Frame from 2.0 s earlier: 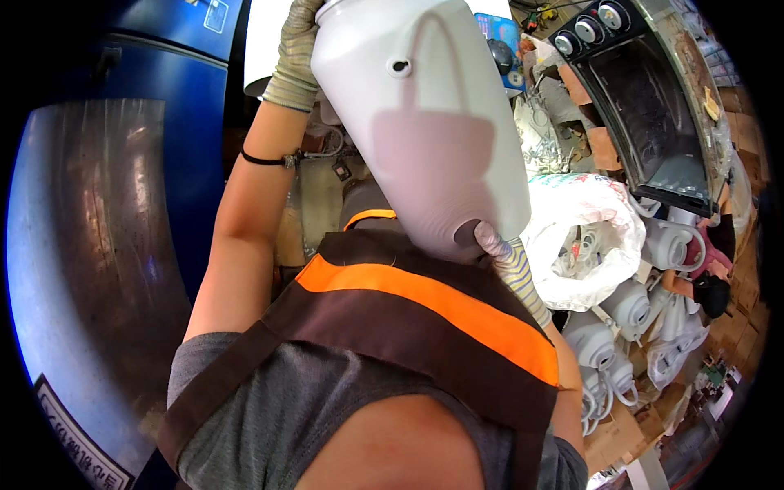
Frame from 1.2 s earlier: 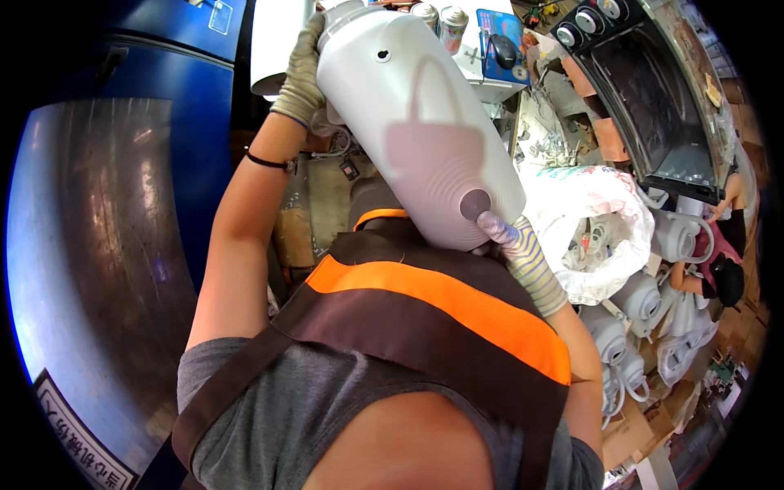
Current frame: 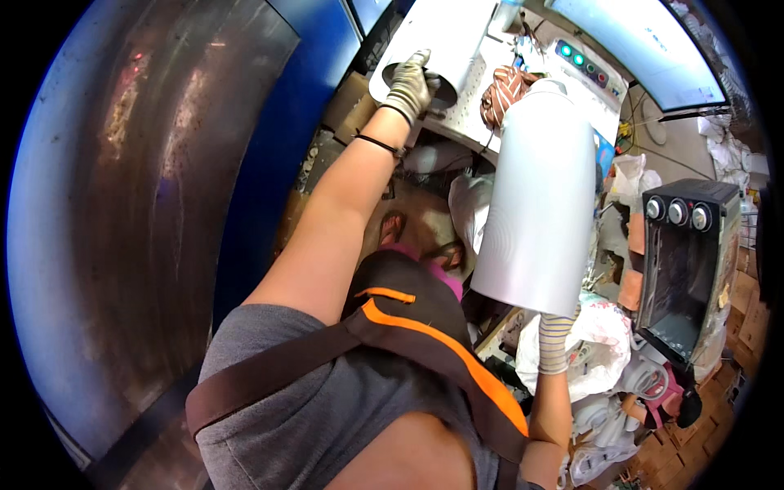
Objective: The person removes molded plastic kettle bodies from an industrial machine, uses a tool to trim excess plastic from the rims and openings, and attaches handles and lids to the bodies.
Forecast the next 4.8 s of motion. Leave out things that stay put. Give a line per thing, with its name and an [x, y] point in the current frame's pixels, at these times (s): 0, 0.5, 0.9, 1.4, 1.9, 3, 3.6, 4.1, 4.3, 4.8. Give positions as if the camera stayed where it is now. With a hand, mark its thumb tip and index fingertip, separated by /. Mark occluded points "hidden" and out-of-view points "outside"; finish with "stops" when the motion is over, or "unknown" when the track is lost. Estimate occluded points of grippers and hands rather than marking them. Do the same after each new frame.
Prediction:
gray plastic kettle body: [539, 202] [484, 39] [443, 51] [444, 46] [451, 47] stops
gray plastic kettle body: [439, 43] [321, 143] [340, 237] [350, 208] [442, 218] [561, 398] [573, 404] [573, 395] [575, 390] [578, 389]
curved gray kettle handle: hidden hidden hidden hidden hidden hidden outside [614, 409] [615, 409] [610, 363]
left hand: [426, 50]/[428, 54] [322, 239]/[332, 225] [331, 256]/[338, 255] [342, 237]/[349, 238] [452, 267]/[459, 283] [562, 413]/[579, 413] [566, 421]/[590, 422] [562, 408]/[588, 407] [567, 403]/[592, 401] [570, 405]/[597, 399]
right hand: [545, 284]/[555, 279] [494, 104]/[508, 95] [449, 117]/[474, 100] [448, 119]/[468, 105] [446, 276]/[466, 253] [454, 471]/[454, 471] outside [570, 435]/[572, 418] [574, 434]/[573, 418] [584, 390]/[578, 379]

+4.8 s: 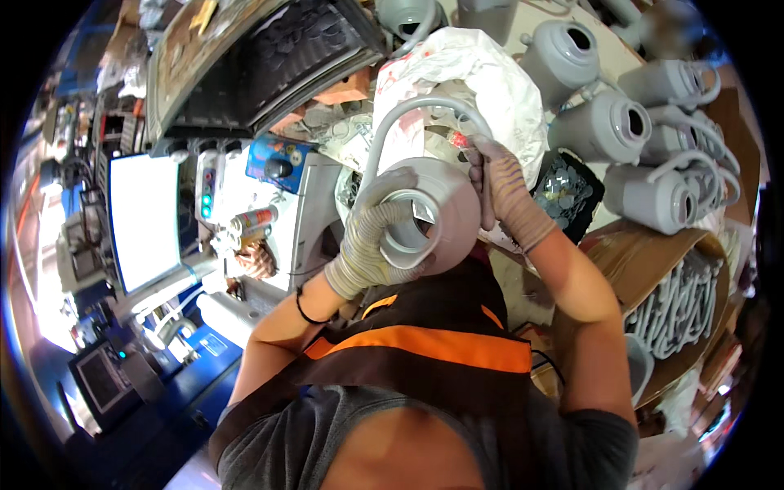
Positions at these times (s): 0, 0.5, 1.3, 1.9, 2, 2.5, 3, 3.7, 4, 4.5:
gray plastic kettle body: [426, 217] [512, 181] [538, 176] outside stops
gray plastic kettle body: hidden hidden hidden hidden hidden hidden hidden outside outside [286, 479]
curved gray kettle handle: [426, 102] [397, 91] [415, 81] hidden hidden hidden hidden hidden hidden hidden
blue and steel sliding machine door: [184, 463] [184, 463] [184, 463] [184, 463] [184, 463] outside outside outside outside outside
left hand: [430, 256]/[410, 207] [418, 150]/[425, 134] [387, 116]/[407, 102] [290, 420]/[285, 416] [258, 431]/[253, 426] [176, 413]/[179, 411] outside/[281, 485] outside outside outside
right hand: [481, 136]/[473, 145] [480, 176]/[498, 149] [555, 131]/[569, 104] [581, 10]/[590, 5] [554, 7]/outside [364, 153]/[357, 133] [272, 416]/[273, 410] outside outside [226, 478]/[233, 480]

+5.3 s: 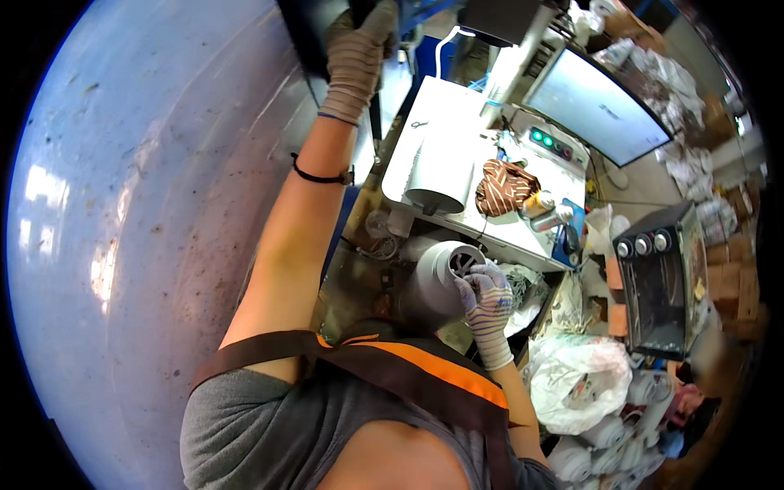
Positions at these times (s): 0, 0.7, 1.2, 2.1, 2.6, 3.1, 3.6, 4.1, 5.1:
gray plastic kettle body: [441, 284] [526, 302] [533, 345] [549, 301] [583, 290] [606, 309] [618, 376] [617, 378] [606, 364]
blue and steel sliding machine door: [147, 220] [513, 274] stops
red-handled trimming knife: hidden hidden [586, 384] [568, 389] [566, 364] [584, 390] [572, 394] hidden hidden
gray plastic sprue scrap: [466, 261] [526, 299] [550, 352] [567, 349] [576, 347] hidden hidden hidden hidden
left hand: [386, 10]/[382, 23] [509, 319]/[536, 283] [537, 353]/[557, 339] [554, 378]/[569, 364] [567, 342]/[585, 335] [591, 328]/[607, 314] [603, 391]/[612, 377] [607, 391]/[618, 384] [611, 389]/[612, 386]
right hand: [458, 282]/[470, 279] [535, 328]/[540, 321] [579, 394]/[583, 392] [571, 396]/[564, 403] [570, 355]/[561, 364] [583, 389]/[580, 393] [575, 393]/[578, 392] [632, 384]/[635, 383] [623, 380]/[628, 373]

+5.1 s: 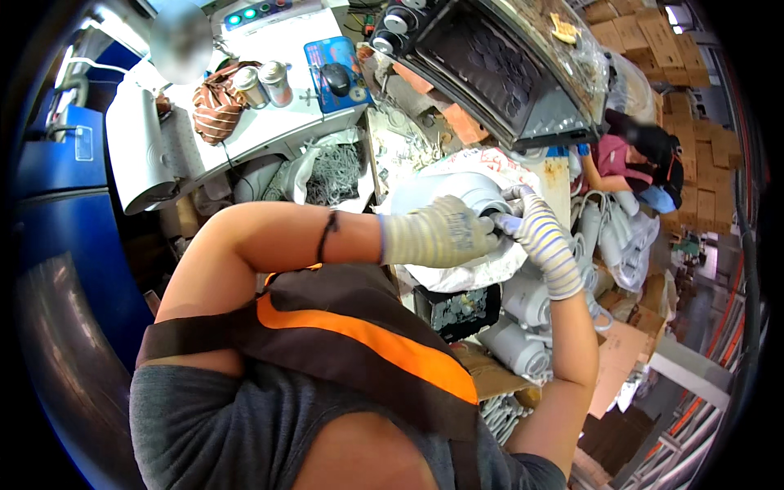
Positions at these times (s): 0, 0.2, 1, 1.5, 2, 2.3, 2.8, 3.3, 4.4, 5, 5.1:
gray plastic kettle body: [447, 206] [412, 154] [248, 178] [273, 221] [267, 234] [268, 235] [260, 234] [241, 224] [222, 218] [226, 241] [258, 226]
dark gray round disc: hidden hidden [388, 177] [349, 266] [349, 273] [352, 276] [348, 274] [343, 275] [312, 250] [375, 221] hidden
left hand: [472, 243]/[476, 234] [404, 180]/[389, 155] [190, 84]/[201, 77] [256, 78]/[261, 77] [245, 84]/[251, 79] [242, 86]/[249, 84] [206, 78]/[231, 68] [139, 89]/[180, 62] [125, 107]/[169, 79] [154, 179]/[168, 169] [143, 187]/[152, 179]
right hand: [497, 211]/[504, 194] [487, 114]/[486, 112] [400, 167]/[389, 162] [357, 263]/[357, 261] [354, 267]/[355, 264] [356, 269]/[359, 265] [346, 267]/[352, 262] [350, 270]/[349, 274] [310, 253]/[317, 247] [374, 237]/[368, 203] [388, 235]/[386, 208]

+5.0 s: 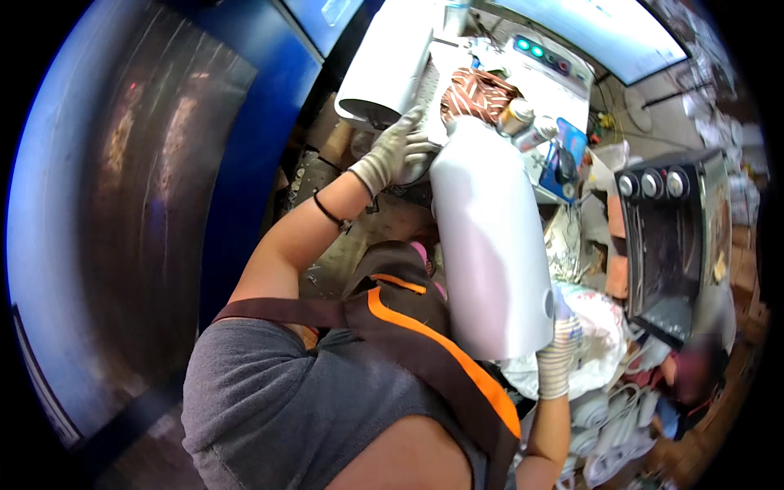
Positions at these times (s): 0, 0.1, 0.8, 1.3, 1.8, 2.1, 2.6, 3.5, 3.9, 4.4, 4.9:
gray plastic kettle body: [390, 61] [390, 63] [279, 174] [310, 208] [326, 186] [337, 196] [484, 286] [563, 375] [564, 423] [585, 377] [583, 371]
gray plastic kettle body: [490, 239] [494, 242] [411, 42] [397, 68] [397, 61] [412, 57] [417, 72] stops
curved gray kettle handle: hidden hidden hidden hidden hidden hidden hidden hidden outside [636, 392] [637, 354]
left hand: [411, 110]/[424, 113] [383, 101]/[390, 102] [292, 230]/[308, 230] [308, 231]/[314, 234] [318, 211]/[325, 216] [331, 216]/[340, 219] [422, 375]/[435, 376] [569, 373]/[588, 365] [554, 420]/[573, 427] [571, 367]/[609, 372] [569, 372]/[598, 370]
right hand: [539, 313]/[555, 288] [535, 316]/[548, 296] [443, 99]/[455, 91] [431, 139]/[434, 131] [414, 137]/[425, 131] [405, 136]/[423, 125] [458, 328]/[471, 312] [409, 482]/[405, 486] outside [596, 426]/[600, 423] [614, 389]/[611, 379]

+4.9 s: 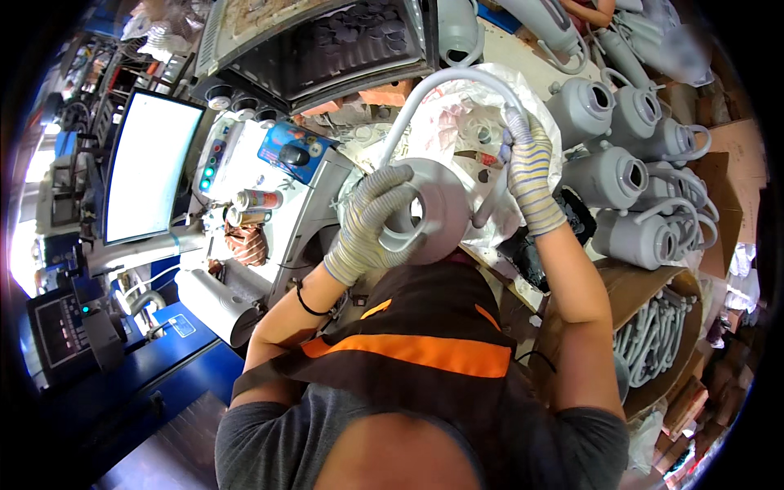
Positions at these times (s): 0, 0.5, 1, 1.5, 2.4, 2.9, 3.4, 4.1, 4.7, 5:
gray plastic kettle body: [423, 211] [434, 209] [483, 190] [495, 198] [504, 187] [542, 43] [542, 55] stops
curved gray kettle handle: [456, 73] [411, 115] [413, 106] [418, 106] [463, 29] outside hidden hidden hidden hidden
handful of dark gray discs: hidden hidden hidden hidden hidden hidden hidden [539, 237] [565, 201] [434, 123]
left hand: [421, 233]/[414, 192] [424, 216]/[405, 169] [430, 153]/[440, 149] [445, 176]/[445, 151] [463, 116]/[441, 82] [386, 50]/[373, 36] [321, 44]/[308, 35] [408, 246]/[409, 233] [259, 318]/[252, 307] [166, 446]/[158, 453]
right hand: [512, 110]/[504, 111] [448, 123]/[444, 121] [491, 191]/[505, 158] [499, 207]/[522, 194] [539, 137]/[555, 121] [551, 24]/[565, 22] [576, 173]/[577, 168] [526, 225]/[539, 211] [559, 197]/[564, 186] [424, 113]/[426, 107]

